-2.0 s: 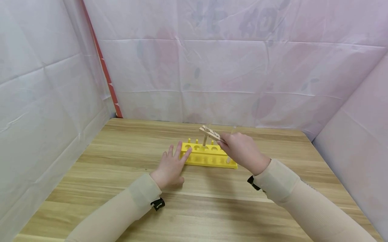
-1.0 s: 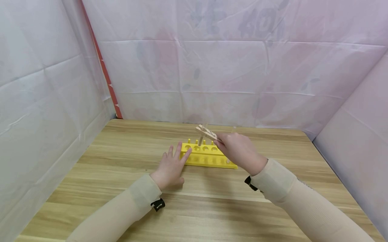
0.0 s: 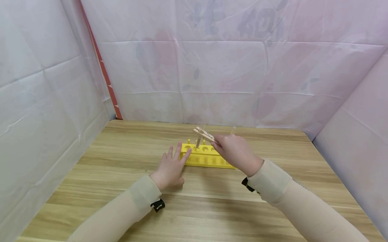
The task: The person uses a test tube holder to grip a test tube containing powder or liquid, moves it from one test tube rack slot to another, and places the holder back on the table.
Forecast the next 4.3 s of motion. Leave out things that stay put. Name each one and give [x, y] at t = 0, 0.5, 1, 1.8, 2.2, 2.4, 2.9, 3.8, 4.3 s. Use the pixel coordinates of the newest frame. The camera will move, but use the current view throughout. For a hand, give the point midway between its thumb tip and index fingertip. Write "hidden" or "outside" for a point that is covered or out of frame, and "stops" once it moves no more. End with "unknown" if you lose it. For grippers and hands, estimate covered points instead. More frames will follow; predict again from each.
wooden test tube holder: [206, 135] [205, 137] [204, 137] [204, 139] [204, 140] stops
right hand: [221, 148] [220, 150] [219, 150] [218, 152] [219, 152] [219, 153] [218, 154] stops

